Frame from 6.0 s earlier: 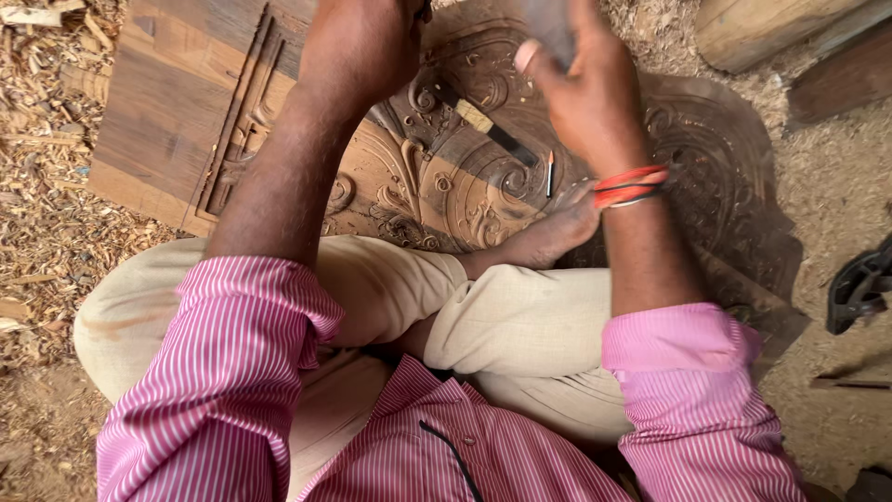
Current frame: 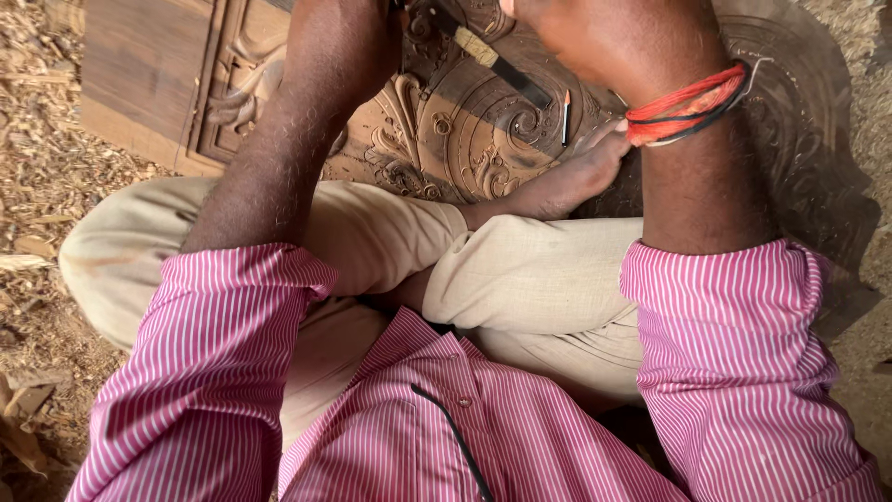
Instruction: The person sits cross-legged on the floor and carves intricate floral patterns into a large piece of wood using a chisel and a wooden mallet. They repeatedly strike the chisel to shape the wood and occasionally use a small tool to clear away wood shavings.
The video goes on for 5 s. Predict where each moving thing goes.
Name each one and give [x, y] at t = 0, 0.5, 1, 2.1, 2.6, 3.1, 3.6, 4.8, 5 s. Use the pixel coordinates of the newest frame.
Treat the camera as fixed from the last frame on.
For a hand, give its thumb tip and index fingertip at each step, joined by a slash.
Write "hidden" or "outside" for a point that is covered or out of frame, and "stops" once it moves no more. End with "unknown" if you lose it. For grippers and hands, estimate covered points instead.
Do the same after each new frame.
dark wooden mallet bar: hidden [605, 27] [685, 64] [582, 69] [383, 64] [268, 110] [323, 19] outside outside
thin metal chisel: hidden [240, 49] [258, 133] [328, 59] [327, 70] hidden hidden outside [209, 80]
left hand: [390, 4]/outside [219, 41]/[204, 24] [276, 127]/[246, 104] [334, 41]/[326, 13] [349, 41]/[340, 18] [358, 36]/[352, 35] [329, 20]/[316, 8] outside [243, 65]/[191, 17]

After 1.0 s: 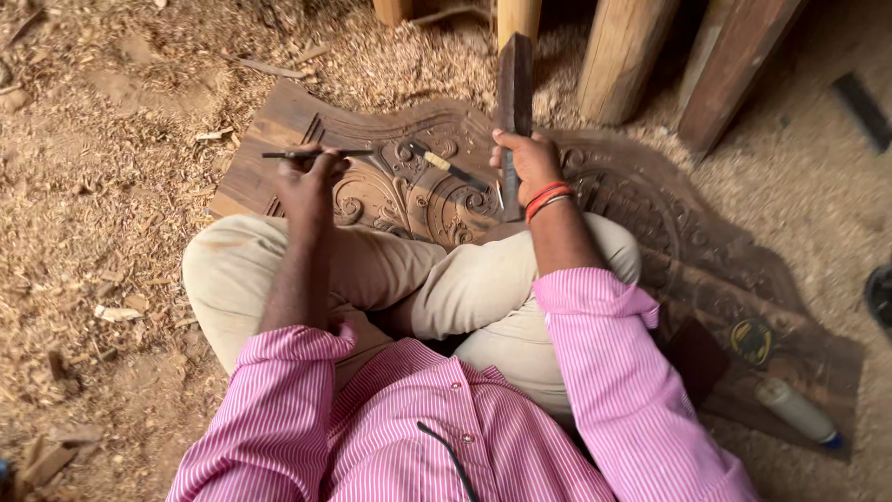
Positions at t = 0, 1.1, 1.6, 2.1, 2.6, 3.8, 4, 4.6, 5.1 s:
dark wooden mallet bar: [514, 123] [462, 119] [369, 84] [329, 103] [353, 84] [615, 69] [772, 155] [763, 214] [757, 253]
thin metal chisel: [318, 153] [356, 150] [355, 159] hidden hidden [337, 100] [302, 134] [360, 159] [304, 161]
left hand: [327, 148]/[316, 143] [361, 141]/[358, 131] [368, 145]/[365, 136] [373, 142]/[371, 146] [359, 129]/[354, 128] [345, 98]/[327, 88] [320, 121]/[302, 115] [358, 160]/[349, 120] [301, 158]/[298, 135]
right hand: [495, 132]/[499, 135] [440, 134]/[450, 133] [397, 118]/[399, 77] [354, 85]/[318, 81] [359, 72]/[328, 70] [572, 140]/[601, 113] [699, 188]/[716, 177] [650, 286]/[640, 281] [724, 280]/[722, 266]

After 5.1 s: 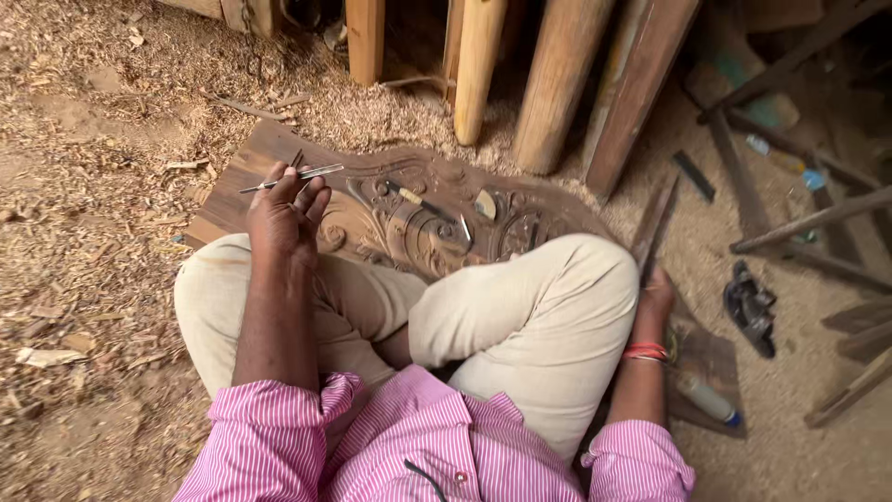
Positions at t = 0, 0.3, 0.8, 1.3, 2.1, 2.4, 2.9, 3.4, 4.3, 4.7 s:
dark wooden mallet bar: [652, 234] [768, 215] [582, 59] [479, 143] [484, 118] [512, 148] [564, 183] [574, 73] [513, 164] [487, 142]
thin metal chisel: [293, 179] [277, 167] [301, 193] [297, 161] [320, 115] [308, 180] [382, 236] [307, 197] [351, 170] [307, 226]
left hand: [293, 172]/[285, 161] [282, 166]/[265, 156] [296, 192]/[291, 182] [309, 157]/[300, 156] [330, 117]/[315, 105] [325, 175]/[315, 166] [392, 233]/[377, 218] [325, 191]/[307, 177] [362, 163]/[332, 143] [327, 212]/[305, 206]
right hand: [634, 257]/[632, 251] [683, 242]/[739, 230] [562, 131]/[592, 121] [491, 176]/[510, 159] [479, 155]/[497, 147] [505, 183]/[527, 179] [521, 204]/[536, 198] [533, 109]/[541, 93] [508, 179]/[500, 169] [483, 162]/[473, 139]

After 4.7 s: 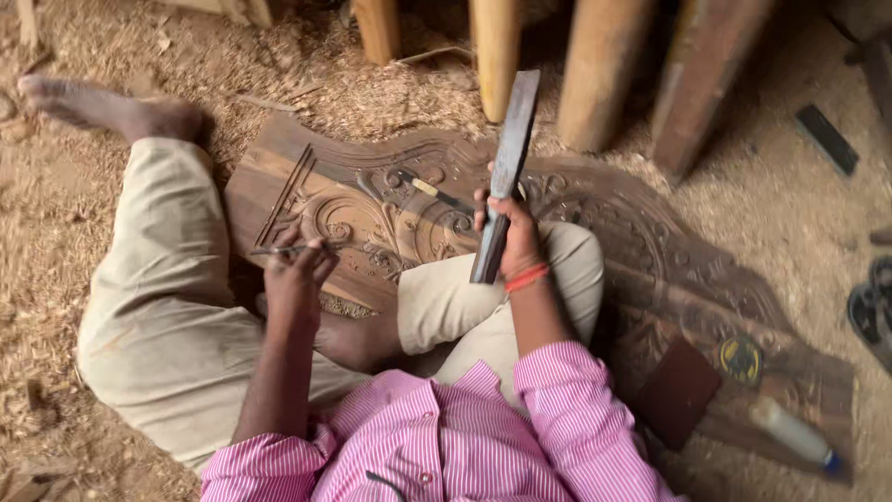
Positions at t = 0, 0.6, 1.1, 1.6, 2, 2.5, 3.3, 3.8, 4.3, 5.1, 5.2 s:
dark wooden mallet bar: [507, 176] [458, 163] [367, 92] [308, 77] [338, 83] [363, 82] [379, 86] [400, 87] [415, 109] [451, 147] [451, 146]
thin metal chisel: [297, 248] [338, 153] [345, 150] [344, 140] [344, 129] [356, 136] [370, 132] [380, 138] [388, 130] [376, 120] [384, 145]
left hand: [317, 238]/[300, 223] [348, 155]/[332, 144] [356, 154]/[331, 136] [353, 143]/[338, 131] [358, 142]/[346, 129] [364, 147]/[357, 135] [373, 145]/[372, 139] [373, 146]/[381, 143] [377, 145]/[385, 146] [379, 127]/[385, 127] [381, 136]/[388, 135]
right hand: [497, 201]/[493, 168] [448, 183]/[446, 163] [370, 136]/[385, 88] [336, 105]/[310, 55] [352, 100]/[340, 68] [366, 95]/[364, 68] [389, 103]/[391, 71] [398, 117]/[405, 66] [420, 150]/[436, 103] [446, 152]/[447, 153] [445, 151]/[446, 152]

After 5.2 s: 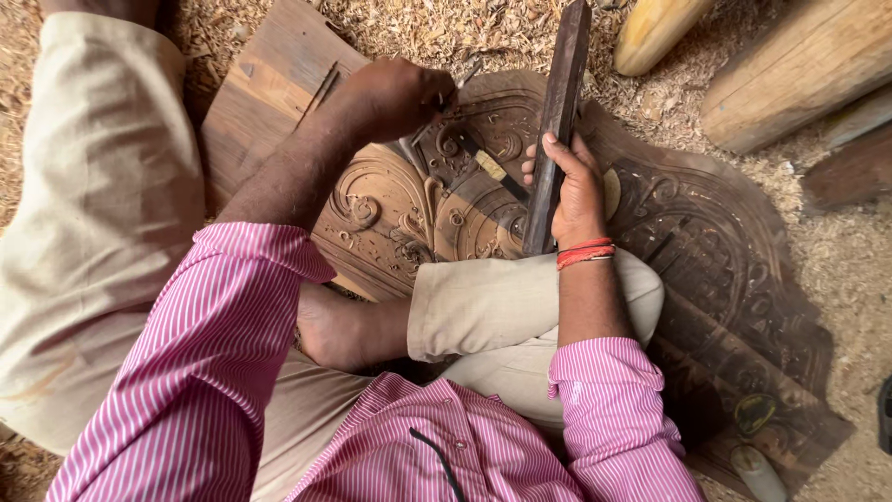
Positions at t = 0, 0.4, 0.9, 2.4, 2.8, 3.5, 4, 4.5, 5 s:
dark wooden mallet bar: [557, 125] [553, 125] [552, 126] [559, 113] [532, 111] [535, 119] [553, 107] [531, 113] [560, 97]
thin metal chisel: [446, 98] [434, 95] [464, 114] [452, 97] [447, 98] [444, 99] [440, 91] [434, 88] [431, 83]
left hand: [444, 85]/[453, 79] [438, 81]/[449, 76] [456, 114]/[471, 117] [452, 102]/[456, 97] [448, 98]/[450, 96] [442, 99]/[447, 90] [440, 96]/[445, 90] [432, 94]/[438, 86] [423, 89]/[427, 80]
right hand: [549, 136]/[544, 128] [542, 139]/[539, 131] [538, 138]/[546, 110] [543, 155]/[584, 96] [533, 160]/[569, 95] [538, 169]/[566, 101] [536, 151]/[565, 90] [536, 154]/[563, 90] [535, 134]/[573, 66]

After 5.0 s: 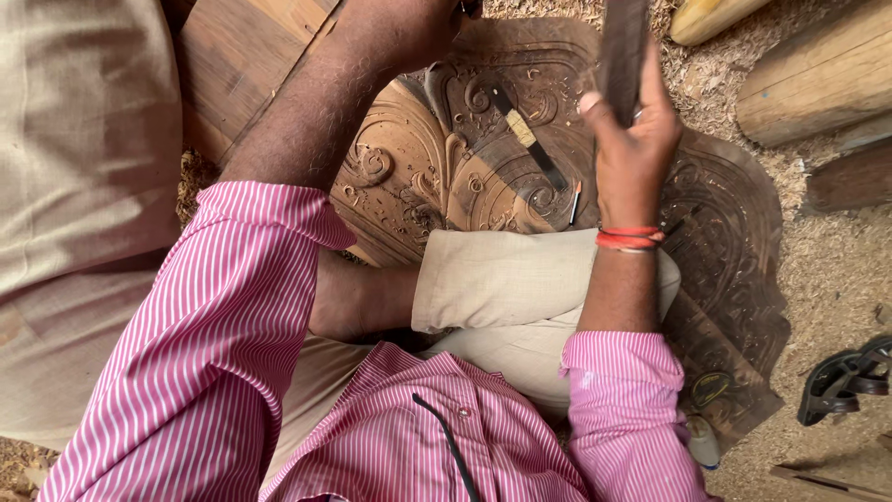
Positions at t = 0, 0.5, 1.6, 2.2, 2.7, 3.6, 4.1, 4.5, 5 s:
dark wooden mallet bar: [622, 63] [583, 35] outside outside outside [600, 128] [599, 70] [622, 70] [615, 90]
thin metal chisel: [468, 8] hidden outside outside outside [344, 103] [333, 127] [315, 150] [312, 143]
left hand: [457, 14]/[464, 4] [450, 8]/[458, 2] [433, 14]/outside outside outside [361, 98]/[352, 81] [356, 136]/[336, 114] [339, 153]/[319, 134] [328, 142]/[316, 127]
right hand: [582, 100]/[646, 28] [592, 67]/outside [584, 27]/outside [581, 6]/outside [575, 1]/outside [576, 146]/[577, 135] [558, 124]/[603, 96] [596, 131]/[642, 102] [538, 135]/[550, 107]

